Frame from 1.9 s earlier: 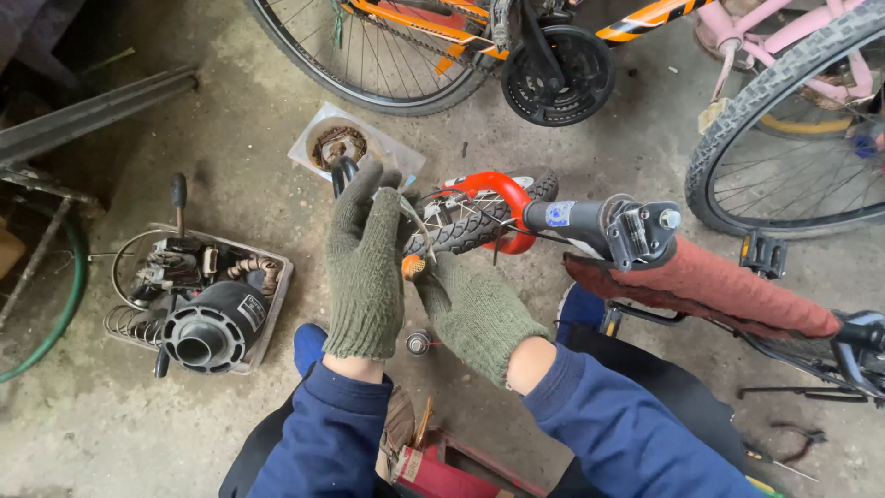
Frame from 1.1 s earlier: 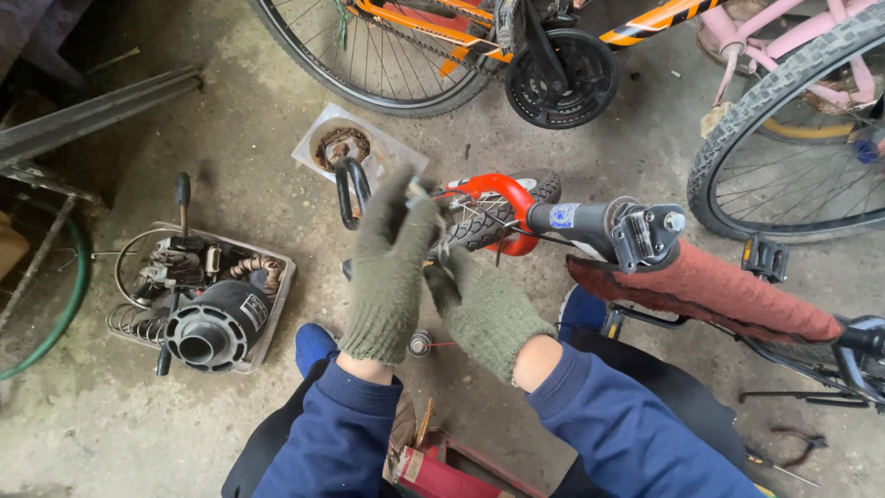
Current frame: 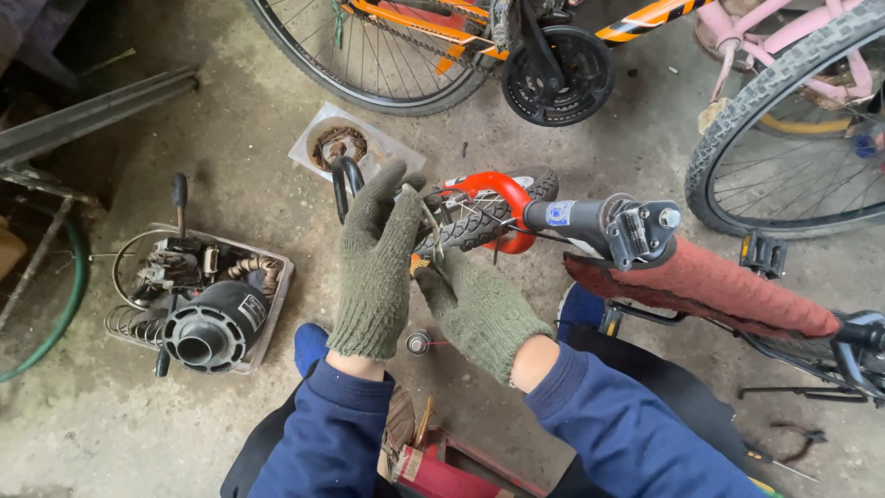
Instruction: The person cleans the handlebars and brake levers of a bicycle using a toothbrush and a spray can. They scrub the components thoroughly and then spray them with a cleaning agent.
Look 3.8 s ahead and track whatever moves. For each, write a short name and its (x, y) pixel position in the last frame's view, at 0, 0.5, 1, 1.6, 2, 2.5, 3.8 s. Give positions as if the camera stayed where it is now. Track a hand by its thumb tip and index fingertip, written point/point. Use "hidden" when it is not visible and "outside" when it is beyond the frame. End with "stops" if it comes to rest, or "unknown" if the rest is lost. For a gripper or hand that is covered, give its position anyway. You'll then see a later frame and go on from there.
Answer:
left hand: (407, 197)/(395, 165) (385, 191)/(374, 163) (397, 191)/(391, 168) (381, 188)/(368, 160) (378, 186)/(370, 160) (379, 186)/(366, 157) (369, 179)/(361, 158)
right hand: (420, 278)/(427, 256) (432, 277)/(430, 269) (434, 278)/(431, 266) (424, 304)/(427, 259) (428, 296)/(428, 247) (426, 278)/(424, 264) (439, 281)/(437, 232)

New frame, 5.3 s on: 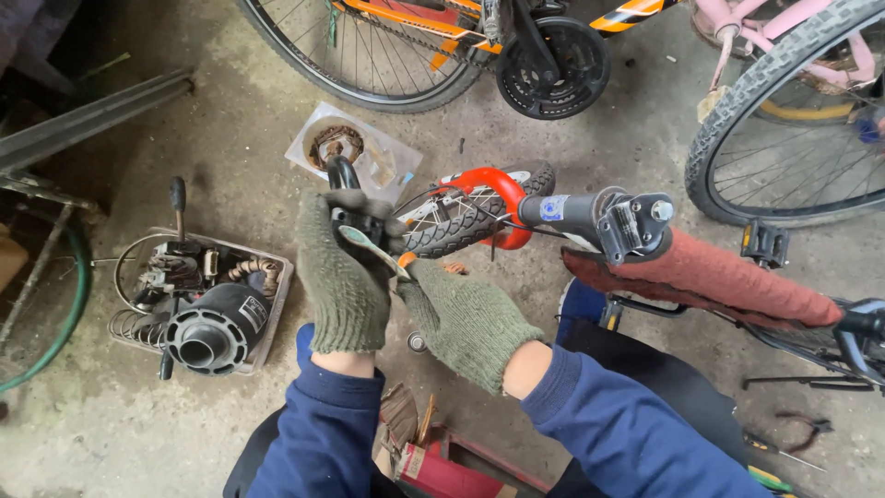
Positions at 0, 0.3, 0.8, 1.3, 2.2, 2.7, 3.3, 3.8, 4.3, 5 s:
black handlebar with stem clamp and orange grip: (359, 221) (355, 226) (349, 227) (344, 223) (325, 222) (333, 218) (335, 218) (389, 230) (391, 227) (373, 215)
toothbrush: (384, 257) (384, 252) (379, 258) (379, 256) (378, 261) (376, 265) (392, 252) (436, 219) (424, 225) (412, 234)
left hand: (326, 194)/(354, 197) (322, 198)/(345, 195) (297, 196)/(340, 195) (294, 198)/(326, 190) (268, 180)/(302, 195) (301, 199)/(338, 210) (297, 188)/(331, 195) (405, 210)/(404, 169) (376, 187)/(397, 170) (323, 186)/(369, 158)
right hand: (418, 309)/(413, 272) (415, 305)/(411, 267) (413, 302)/(410, 273) (417, 305)/(408, 265) (412, 326)/(409, 277) (414, 313)/(409, 275) (428, 309)/(412, 272) (472, 284)/(440, 256) (433, 276)/(427, 273) (424, 285)/(425, 281)

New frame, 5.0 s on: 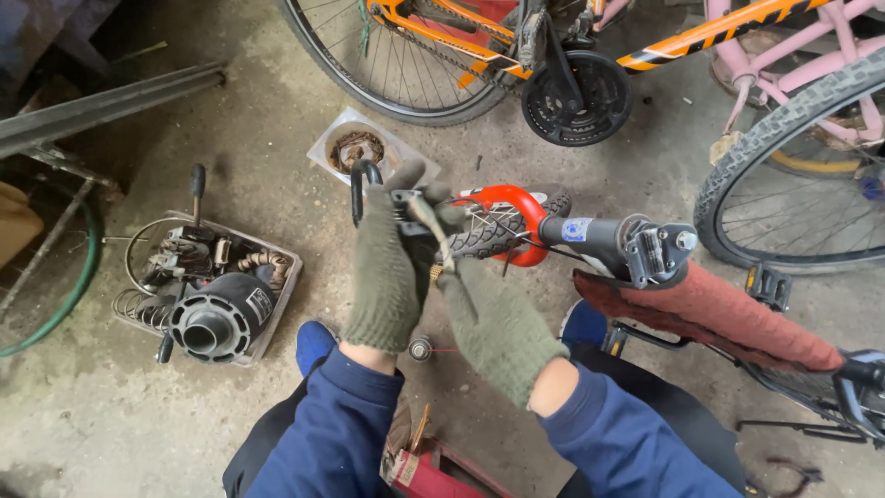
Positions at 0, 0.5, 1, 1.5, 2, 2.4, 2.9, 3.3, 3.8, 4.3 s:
black handlebar with stem clamp and orange grip: (407, 216) (403, 219) (380, 217) (405, 223) (389, 221) (384, 218) (407, 217) (440, 215) (423, 212) (424, 206)
toothbrush: (440, 238) (437, 243) (429, 252) (439, 244) (425, 253) (411, 268) (453, 235) (481, 213) (464, 226) (454, 239)
left hand: (364, 184)/(407, 162) (366, 190)/(416, 172) (343, 191)/(381, 184) (369, 195)/(394, 190) (363, 197)/(397, 191) (352, 195)/(390, 190) (408, 194)/(399, 162) (428, 223)/(421, 170) (431, 212)/(420, 167) (418, 205)/(425, 166)
right hand: (448, 288)/(448, 285) (446, 293)/(445, 285) (446, 310)/(442, 286) (450, 292)/(452, 285) (439, 308)/(436, 295) (432, 317)/(434, 303) (460, 283)/(463, 261) (480, 267)/(488, 248) (465, 282)/(462, 274) (459, 289)/(451, 276)

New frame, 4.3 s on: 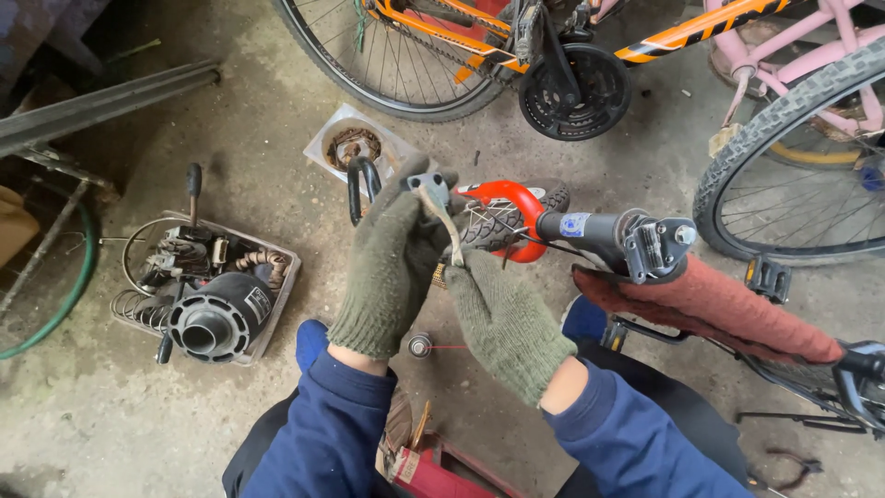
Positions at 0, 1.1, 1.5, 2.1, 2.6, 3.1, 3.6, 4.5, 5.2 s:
black handlebar with stem clamp and orange grip: (420, 198) (423, 200) (421, 201) (404, 196) (414, 203) (427, 215) (424, 214) (431, 217) (404, 210)
toothbrush: (451, 231) (464, 215) (462, 213) (446, 231) (456, 222) (462, 219) (460, 223) (460, 220) (434, 241)
left hand: (414, 197)/(420, 157) (427, 198)/(425, 159) (417, 196)/(415, 165) (394, 180)/(396, 159) (400, 176)/(403, 158) (423, 191)/(425, 174) (427, 201)/(420, 182) (423, 196)/(423, 181) (377, 186)/(391, 170)
right hand: (457, 282)/(449, 269) (466, 269)/(467, 270) (464, 268)/(461, 269) (453, 285)/(452, 277) (457, 276)/(459, 285) (460, 283)/(448, 275) (459, 280)/(452, 287) (458, 278)/(456, 280) (449, 287)/(455, 275)

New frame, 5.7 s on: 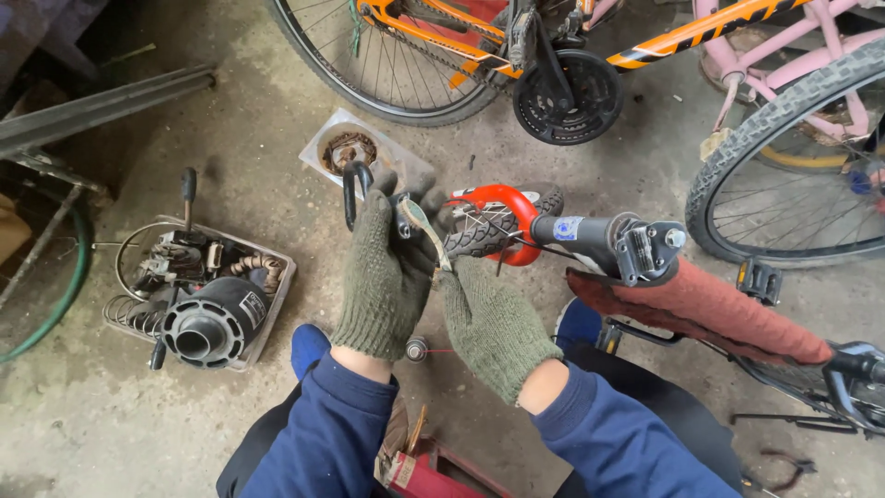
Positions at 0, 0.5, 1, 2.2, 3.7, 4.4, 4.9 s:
black handlebar with stem clamp and orange grip: (401, 219) (393, 218) (421, 227) (421, 227) (401, 220) (421, 228) (404, 226)
toothbrush: (436, 241) (427, 248) (454, 230) (447, 229) (430, 251) (451, 227) (435, 244)
left hand: (380, 189)/(387, 176) (357, 195)/(380, 179) (417, 178)/(422, 187) (406, 193)/(418, 191) (377, 192)/(390, 191) (392, 192)/(413, 187) (393, 179)/(400, 186)
right hand: (451, 297)/(452, 273) (440, 295)/(433, 268) (456, 280)/(453, 279) (452, 277)/(449, 263) (445, 312)/(441, 270) (452, 279)/(449, 284) (439, 304)/(436, 288)

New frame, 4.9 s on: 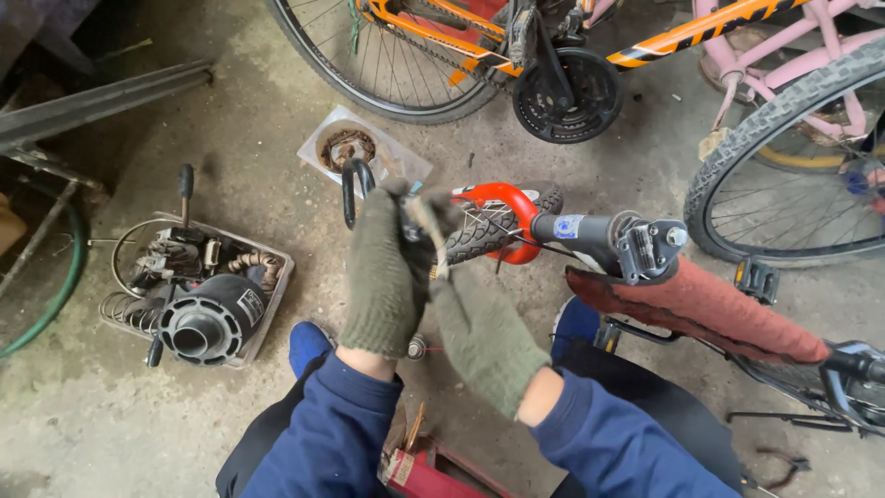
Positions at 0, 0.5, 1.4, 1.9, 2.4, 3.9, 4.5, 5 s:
black handlebar with stem clamp and orange grip: (407, 221) (392, 211) (394, 211) (405, 219) (425, 227) (405, 213) (401, 216) (393, 221)
toothbrush: (437, 241) (426, 253) (428, 250) (437, 242) (452, 228) (438, 244) (438, 245) (423, 254)
left hand: (397, 174)/(403, 181) (367, 189)/(381, 181) (372, 182)/(385, 180) (393, 186)/(396, 186) (392, 179)/(398, 180) (388, 186)/(393, 183) (371, 187)/(387, 179) (394, 214)/(410, 190)
right hand: (440, 300)/(437, 284) (446, 328)/(436, 288) (434, 306)/(437, 295) (444, 290)/(445, 285) (453, 278)/(453, 269) (441, 294)/(442, 287) (441, 292)/(440, 283) (444, 318)/(444, 279)

